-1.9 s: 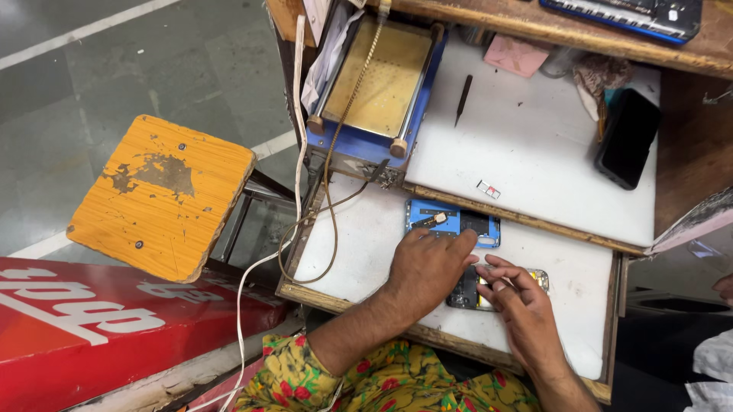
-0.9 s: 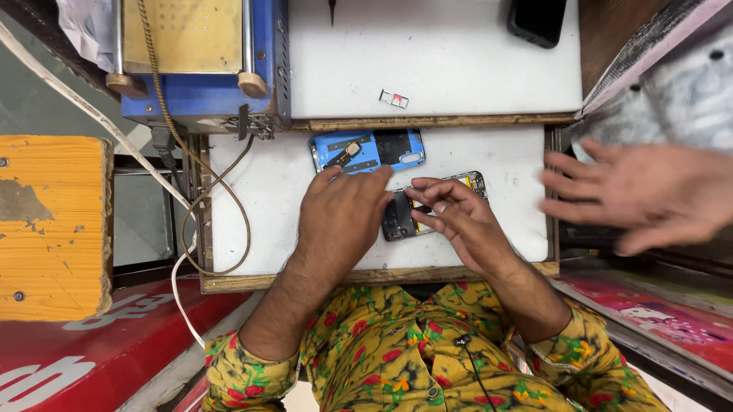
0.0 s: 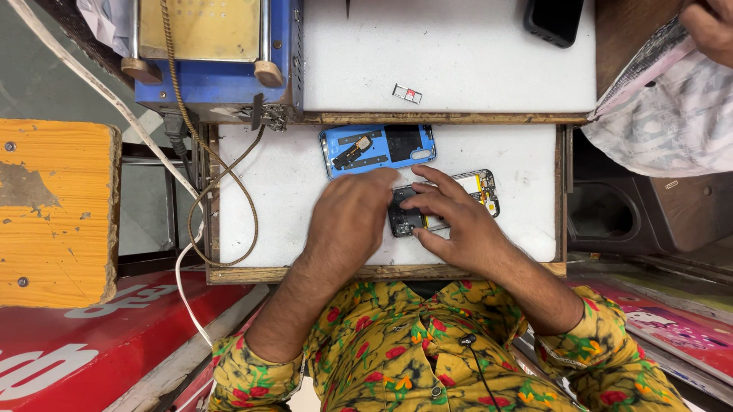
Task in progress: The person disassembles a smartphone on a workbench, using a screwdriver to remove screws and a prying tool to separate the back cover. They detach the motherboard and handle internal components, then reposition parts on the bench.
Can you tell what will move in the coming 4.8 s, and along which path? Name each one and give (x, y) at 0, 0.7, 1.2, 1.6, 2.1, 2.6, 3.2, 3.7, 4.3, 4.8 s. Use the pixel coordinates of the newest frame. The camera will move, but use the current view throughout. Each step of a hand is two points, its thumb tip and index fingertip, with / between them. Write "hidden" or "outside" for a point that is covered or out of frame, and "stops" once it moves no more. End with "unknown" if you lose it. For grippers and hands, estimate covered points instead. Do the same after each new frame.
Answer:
left hand: (390, 196)/(394, 177) (381, 199)/(396, 173) (395, 187)/(392, 175) (393, 190)/(407, 169) (385, 192)/(399, 164) (394, 182)/(384, 158) (395, 184)/(382, 160) (392, 184)/(379, 158) (401, 196)/(413, 169) (389, 190)/(379, 162)
right hand: (419, 233)/(406, 205) (425, 236)/(409, 200) (420, 239)/(410, 200) (422, 240)/(411, 202) (419, 238)/(415, 203) (418, 238)/(418, 203) (417, 242)/(422, 205) (417, 242)/(424, 205) (420, 238)/(425, 205) (415, 242)/(420, 210)

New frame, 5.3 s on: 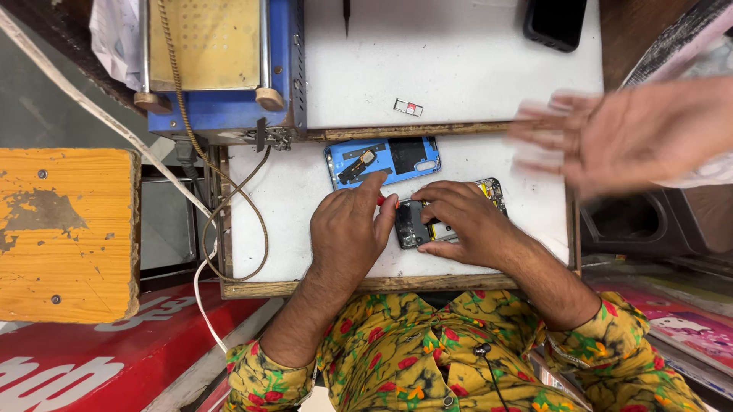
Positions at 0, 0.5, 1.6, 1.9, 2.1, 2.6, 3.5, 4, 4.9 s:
red screwdriver: (381, 199) hidden (366, 193) (330, 190) (337, 188) (335, 190) (339, 194) (353, 201) (319, 186)
black motherboard cover plate: (411, 223) (411, 223) (412, 222) (423, 186) (407, 163) (406, 159) stops
left hand: (394, 198)/(382, 172) (405, 213)/(424, 198) (379, 193)/(363, 172) (335, 184)/(311, 168) (343, 184)/(317, 170) (342, 183)/(316, 170) (346, 187)/(322, 171) (359, 195)/(338, 181) (321, 179)/(297, 167)
right hand: (424, 253)/(427, 220) (424, 252)/(420, 205) (428, 249)/(435, 215) (433, 211)/(448, 180) (419, 196)/(422, 141) (424, 191)/(423, 164) (386, 207)/(386, 199) (410, 215)/(410, 210) (441, 166)/(424, 151)

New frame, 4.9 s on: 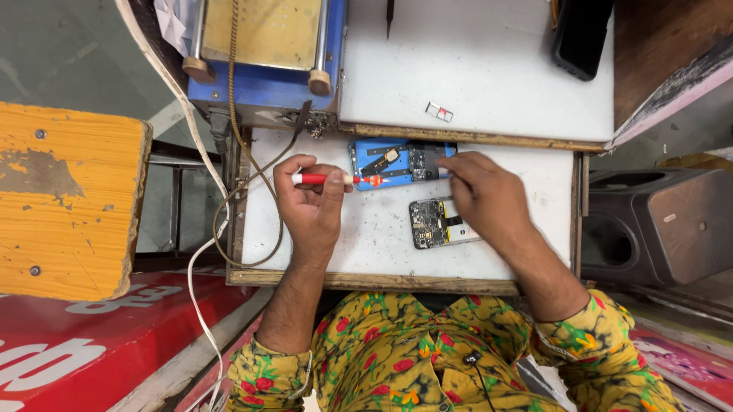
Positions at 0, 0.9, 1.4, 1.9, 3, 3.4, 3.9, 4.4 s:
opened smartphone body with battery: (458, 221) (456, 223) (461, 228) (448, 230) (439, 228) (428, 233) stops
red screwdriver: (338, 180) (306, 185) (302, 191) stops
left hand: (337, 173)/(314, 160) (297, 212)/(289, 202) (409, 258)/(401, 223) (402, 219)/(386, 180) (421, 218)/(435, 201) (364, 237)/(364, 220) (384, 265)/(379, 252) (388, 267)/(382, 253)
right hand: (454, 174)/(440, 158) (504, 244)/(502, 193) (487, 250)/(493, 211) (467, 245)/(462, 231) (493, 213)/(490, 201) (469, 230)/(466, 215) (482, 221)/(468, 211) (483, 223)/(469, 212)

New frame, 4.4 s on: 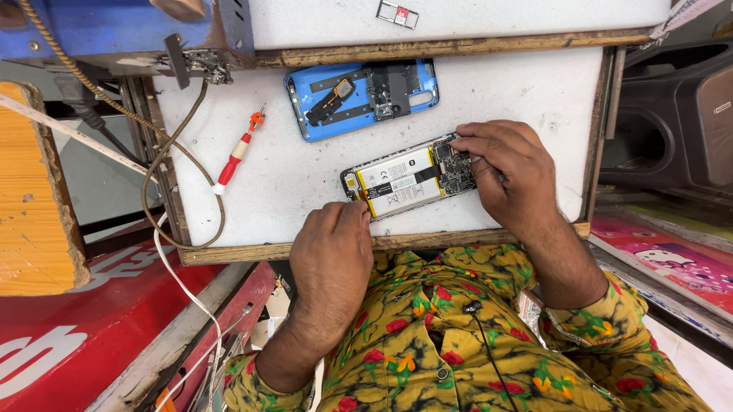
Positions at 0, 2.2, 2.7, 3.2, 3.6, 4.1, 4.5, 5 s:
left hand: (367, 220)/(359, 205) (400, 203)/(401, 188) (424, 188)/(437, 179) (427, 184)/(446, 170) (350, 186)/(352, 166) (343, 217)/(351, 188) (337, 213)/(351, 187) (333, 204)/(347, 192)

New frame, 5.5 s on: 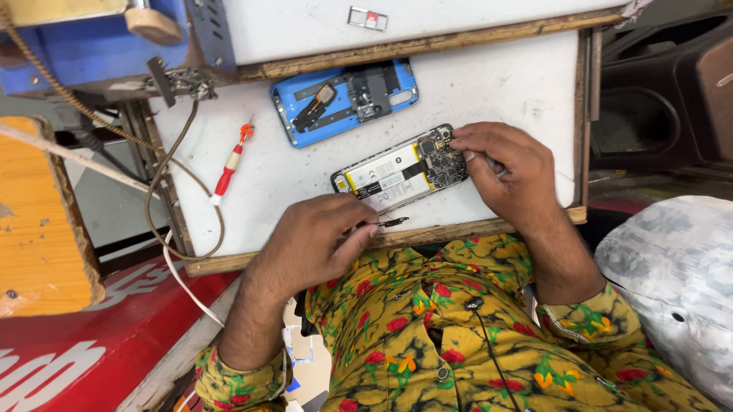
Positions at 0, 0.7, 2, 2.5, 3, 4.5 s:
opened smartphone body with battery: (399, 172) (403, 174) (407, 174) (399, 172) (397, 171) (362, 169)
phone motherboard: (442, 158) (442, 158) (442, 158) (442, 158) (441, 160) (524, 159)
small charging circuit board: (389, 223) (386, 242) (317, 112) stops
left hand: (370, 229)/(369, 215) (365, 234)/(369, 236) (414, 175)/(413, 166) (414, 226)/(402, 190) (424, 189)/(426, 177) (353, 211)/(336, 167)
right hand: (473, 153)/(460, 143) (399, 231)/(382, 199) (471, 153)/(462, 131) (477, 150)/(465, 128) (480, 154)/(455, 130) (575, 105)/(529, 104)

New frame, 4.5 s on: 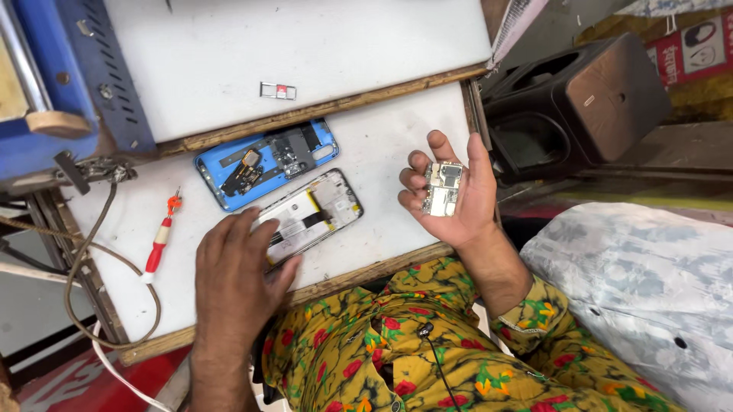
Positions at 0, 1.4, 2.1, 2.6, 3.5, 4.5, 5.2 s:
opened smartphone body with battery: (300, 220) (259, 222) stops
phone motherboard: (443, 189) (360, 221) (361, 221) (388, 201) (376, 205) (384, 201) (375, 219)
left hand: (298, 261)/(275, 221) (360, 249)/(348, 234) (341, 243)/(350, 240) (314, 238)/(303, 219) (103, 213)/(66, 217) (336, 242)/(334, 227) (351, 224)/(345, 212)
right hand: (475, 137)/(438, 142) (402, 175)/(373, 184) (386, 208)/(360, 187) (397, 196)/(386, 183) (367, 218)/(369, 186) (386, 197)/(385, 189) (382, 213)/(372, 201)

